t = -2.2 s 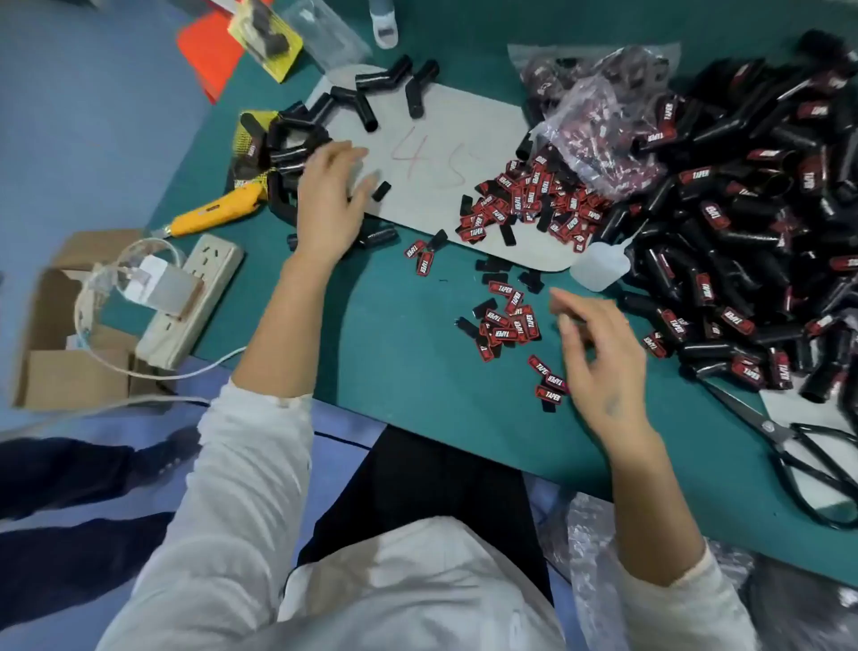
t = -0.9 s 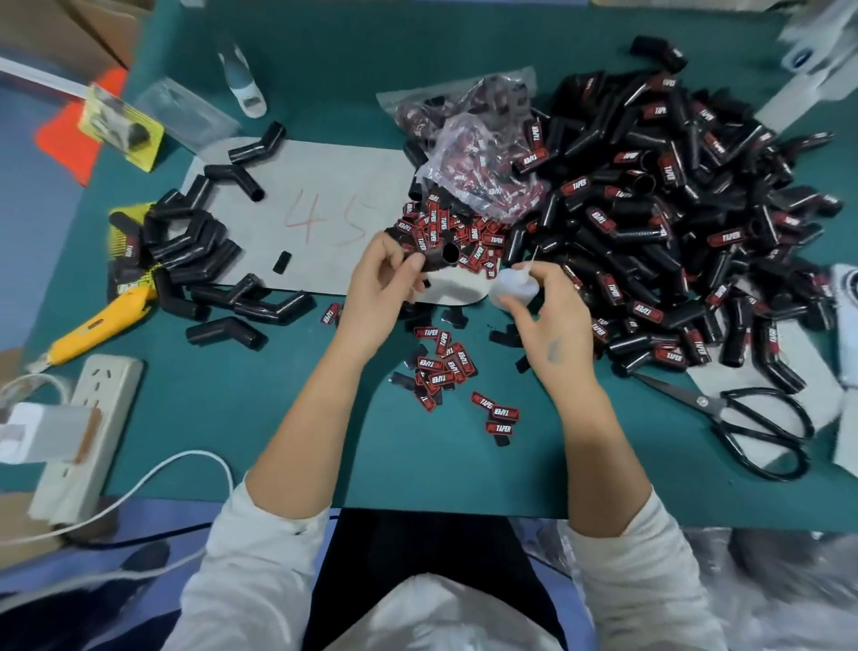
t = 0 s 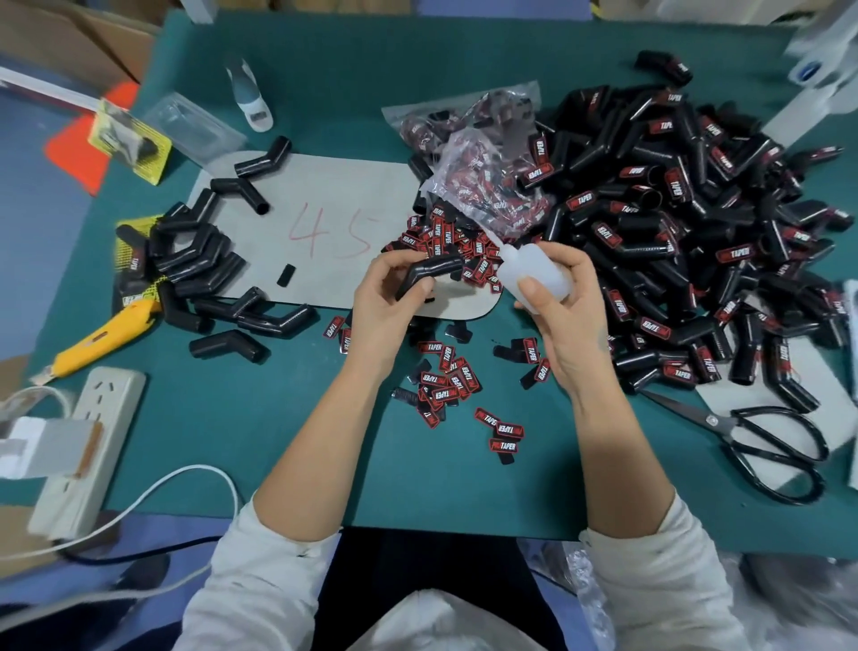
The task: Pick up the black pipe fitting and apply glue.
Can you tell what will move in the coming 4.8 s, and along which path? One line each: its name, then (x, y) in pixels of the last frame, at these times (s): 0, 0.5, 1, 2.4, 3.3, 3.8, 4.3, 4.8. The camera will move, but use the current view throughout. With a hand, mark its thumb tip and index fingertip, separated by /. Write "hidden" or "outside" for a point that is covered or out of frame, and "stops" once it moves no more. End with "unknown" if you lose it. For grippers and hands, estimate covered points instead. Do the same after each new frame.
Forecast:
black elbow pipe fitting: (424, 268) (425, 272) (431, 272) (467, 294) (538, 330) (456, 286) (415, 293) (417, 303)
white plastic glue bottle: (532, 274) (541, 265) (531, 270) (508, 284) stops
black-handled scissors: (728, 427) (728, 427) (728, 427) (728, 427) (741, 446) (645, 367) (521, 317) (508, 332)
left hand: (430, 284)/(424, 259) (436, 270)/(439, 253) (445, 277)/(450, 249) (482, 297)/(488, 275) (539, 326)/(573, 305) (452, 285)/(473, 257) (424, 295)/(436, 262) (424, 300)/(436, 269)
right hand: (522, 274)/(540, 246) (535, 272)/(547, 255) (521, 269)/(538, 252) (516, 304)/(548, 252) (808, 532)/(777, 427) (637, 406)/(638, 343) (532, 361)/(532, 296) (516, 360)/(520, 308)

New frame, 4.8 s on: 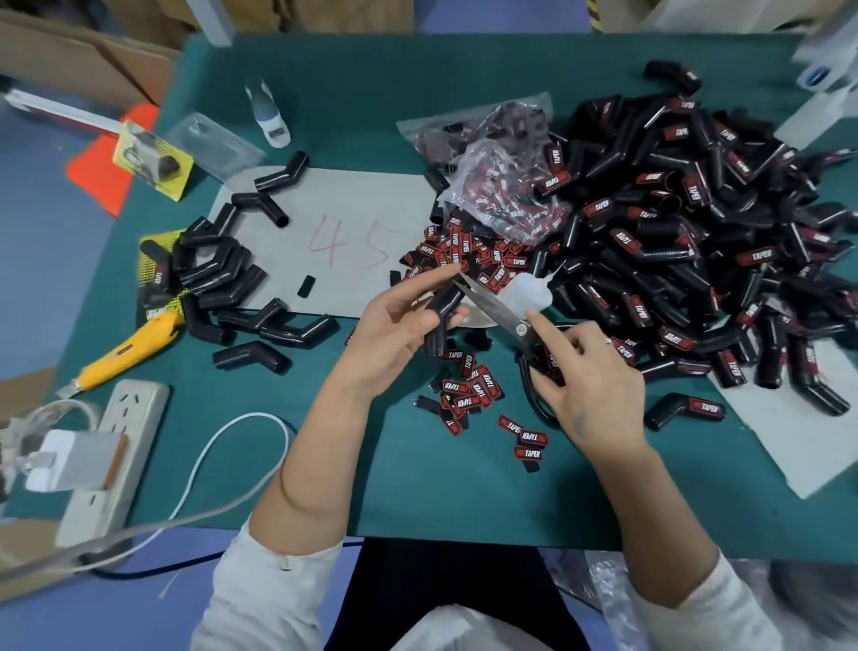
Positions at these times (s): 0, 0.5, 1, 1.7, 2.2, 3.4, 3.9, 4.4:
black elbow pipe fitting: (440, 311) (436, 311) (435, 307) (431, 296) (434, 299) (438, 305) stops
left hand: (449, 307)/(456, 277) (446, 303)/(455, 277) (444, 301)/(446, 275) (426, 287)/(449, 269) (422, 288)/(456, 270) (426, 292)/(457, 273) (429, 296)/(454, 275) (435, 300)/(450, 278)

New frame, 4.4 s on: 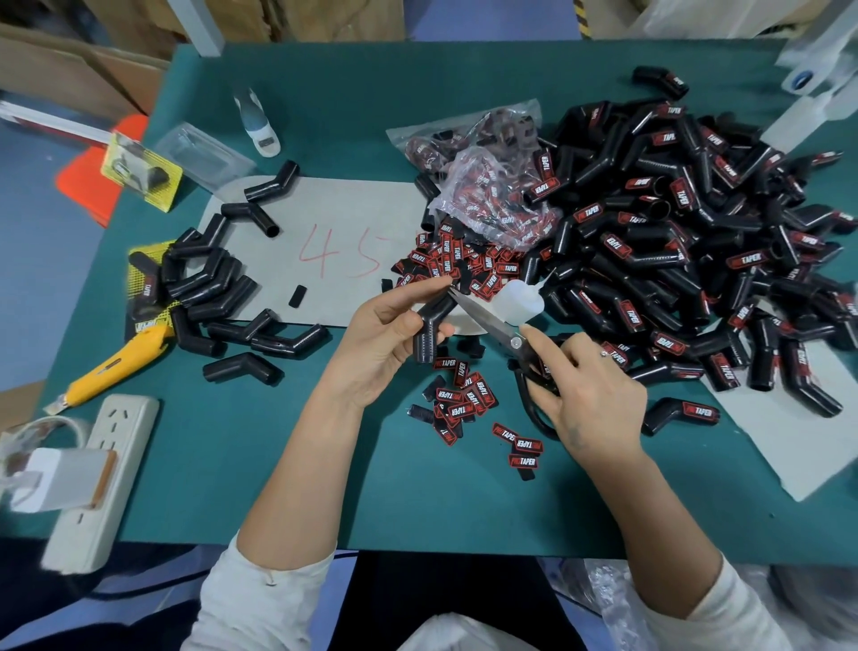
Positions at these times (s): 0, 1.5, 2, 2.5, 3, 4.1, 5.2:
black elbow pipe fitting: (430, 319) (431, 309) (430, 322) (448, 324) (442, 309) (440, 315) (437, 299)
white plastic glue bottle: (517, 302) (517, 302) (517, 302) (517, 302) (519, 301) (566, 264) (566, 303)
black-handled scissors: (523, 349) (677, 366) (681, 433) (658, 395) (668, 395) stops
left hand: (425, 310)/(441, 286) (436, 310)/(443, 272) (438, 313)/(457, 285) (451, 316)/(466, 282) (443, 323)/(451, 274) (439, 312)/(451, 268) (435, 298)/(436, 257)
right hand: (534, 376)/(538, 326) (665, 399)/(693, 349) (690, 469)/(683, 415) (679, 431)/(685, 384) (519, 315)/(539, 289) (561, 274)/(568, 251) (555, 309)/(575, 281)

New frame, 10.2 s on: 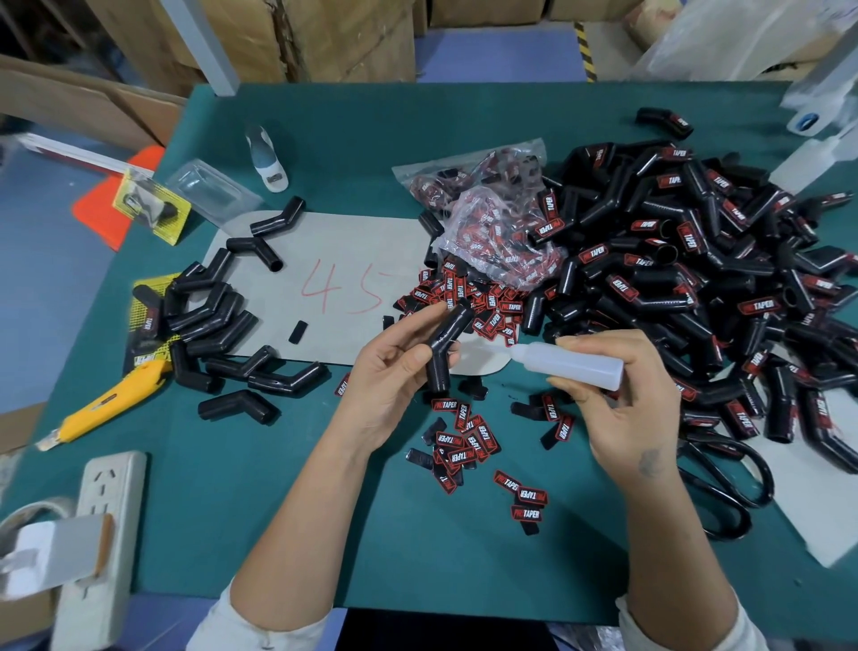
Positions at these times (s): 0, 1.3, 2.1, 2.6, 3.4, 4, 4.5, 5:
white plastic glue bottle: (570, 364) (570, 363) (576, 359) (571, 365) (581, 360) stops
right hand: (554, 368)/(576, 339) (555, 368)/(571, 338) (560, 365)/(584, 338) (556, 370)/(572, 350) (566, 364)/(585, 337) (568, 362)/(591, 334) stops

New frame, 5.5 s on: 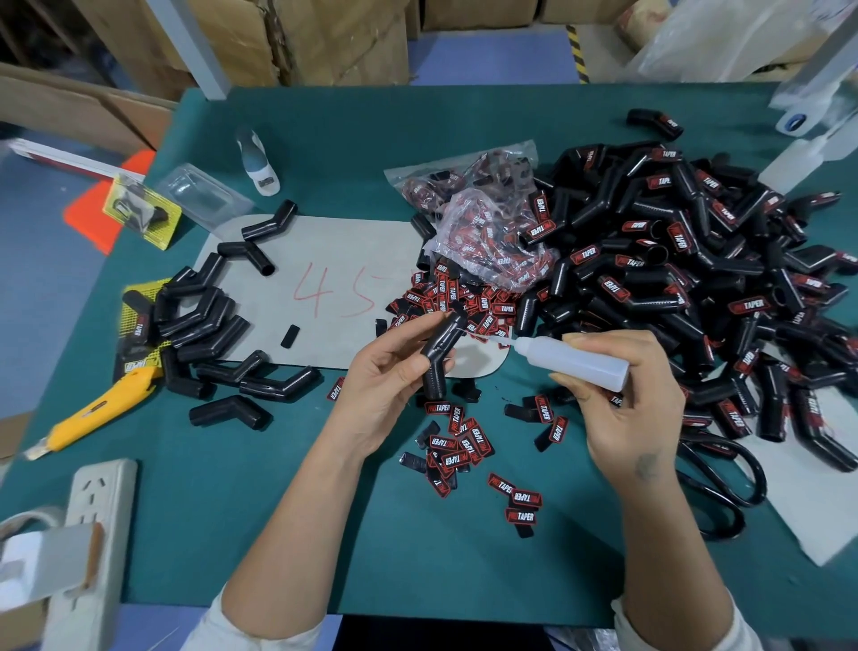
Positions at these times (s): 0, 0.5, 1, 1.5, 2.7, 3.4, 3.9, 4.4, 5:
white plastic glue bottle: (574, 362) (572, 361) (569, 364) (570, 364) (565, 370) (561, 375) (572, 368) (573, 368) (567, 372)
right hand: (558, 365)/(581, 336) (558, 363)/(579, 334) (555, 367)/(572, 340) (556, 369)/(575, 339) (553, 375)/(567, 345) (551, 379)/(563, 353) (558, 373)/(573, 347) (561, 369)/(577, 343) (557, 375)/(570, 350)

